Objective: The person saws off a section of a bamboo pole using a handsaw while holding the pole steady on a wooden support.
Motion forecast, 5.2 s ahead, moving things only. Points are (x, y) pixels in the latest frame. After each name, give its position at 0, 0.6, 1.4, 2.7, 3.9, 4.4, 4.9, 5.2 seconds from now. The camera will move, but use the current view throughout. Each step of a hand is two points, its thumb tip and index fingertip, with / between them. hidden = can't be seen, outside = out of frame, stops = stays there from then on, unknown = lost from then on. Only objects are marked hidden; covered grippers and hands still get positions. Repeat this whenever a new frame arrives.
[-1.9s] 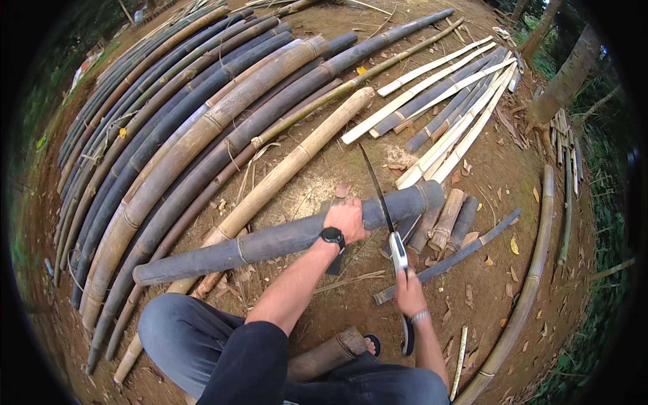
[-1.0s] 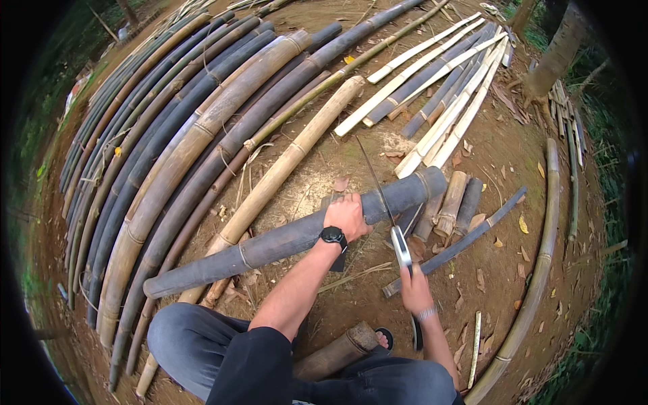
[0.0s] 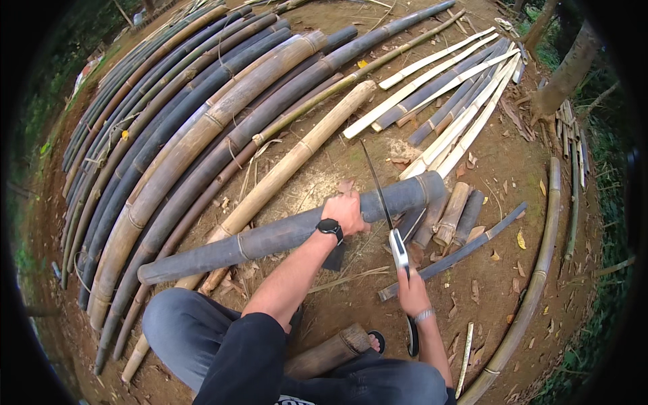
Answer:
left hand: (367, 229)/(350, 204) (365, 227)/(352, 187) (371, 231)/(356, 204) (366, 221)/(353, 182) (365, 226)/(345, 191) (366, 227)/(349, 196) (376, 231)/(360, 206) (376, 233)/(359, 207)
right hand: (401, 273)/(403, 274) (398, 271)/(402, 276) (406, 269)/(407, 276) (400, 277)/(402, 283) (398, 281)/(402, 290) (399, 267)/(404, 272) (407, 271)/(410, 276) (407, 271)/(408, 278)

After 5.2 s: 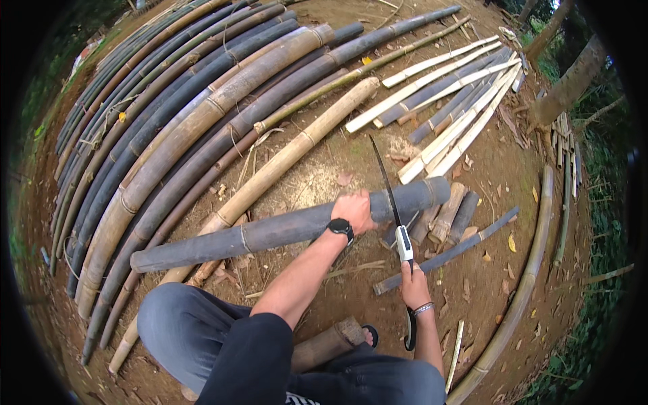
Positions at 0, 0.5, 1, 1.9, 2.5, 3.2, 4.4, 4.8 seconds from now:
handsaw with white and black handle: (403, 237) (401, 254) (403, 257) (407, 264) (414, 266) (411, 246) (411, 252) (411, 241)
thick dark gray bamboo pole: (291, 228) (290, 224) (292, 228) (301, 226) (306, 230) (306, 233) (304, 235) (294, 229)
left hand: (374, 227)/(359, 201) (375, 222)/(359, 197) (377, 228)/(363, 205) (385, 231)/(370, 204) (392, 235)/(379, 207) (352, 243)/(358, 182) (351, 205)/(333, 204) (321, 246)/(308, 204)
right hand: (403, 265)/(404, 272) (403, 278)/(405, 282) (402, 282)/(405, 288) (407, 290)/(409, 297) (413, 292)/(414, 301) (411, 272)/(410, 278) (407, 277)/(408, 281) (411, 269)/(411, 273)

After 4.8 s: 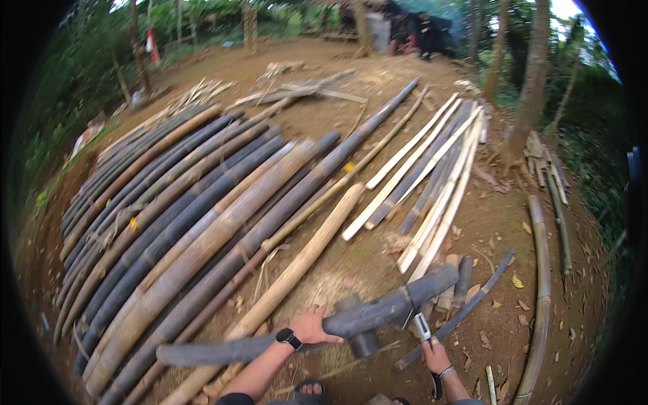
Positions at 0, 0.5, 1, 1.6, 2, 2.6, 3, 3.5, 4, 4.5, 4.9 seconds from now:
handsaw with white and black handle: (420, 322) (427, 319) (417, 322) (402, 327) (394, 330) (438, 229) (412, 230) (419, 213) (428, 220) (428, 225) (419, 220)
thick dark gray bamboo pole: (314, 332) (298, 347) (304, 362) (333, 339) (333, 339) (345, 330) (346, 326) (343, 321) (341, 332) (344, 333) (332, 332)
short dark bamboo log: (358, 332) (358, 332) (358, 332) (358, 332) (349, 336) (349, 335) (348, 335) (351, 338) (320, 318) (323, 314) (319, 306)
left hand: (341, 342)/(324, 310) (305, 354)/(300, 329) (301, 379)/(290, 353) (306, 364)/(284, 331) (332, 305)/(321, 300) (343, 309)/(329, 306) (337, 306)/(328, 304) (322, 311)/(317, 316) (305, 303)/(302, 300) (321, 298)/(295, 286) (318, 301)/(296, 280)
right hand: (425, 345)/(427, 347) (436, 338)/(434, 334) (424, 342)/(423, 337) (409, 346)/(415, 343) (399, 348)/(406, 345) (431, 265)/(446, 258) (415, 265)/(426, 259) (413, 255)/(423, 243) (420, 262)/(429, 253) (420, 264)/(429, 258) (410, 260)/(419, 253)

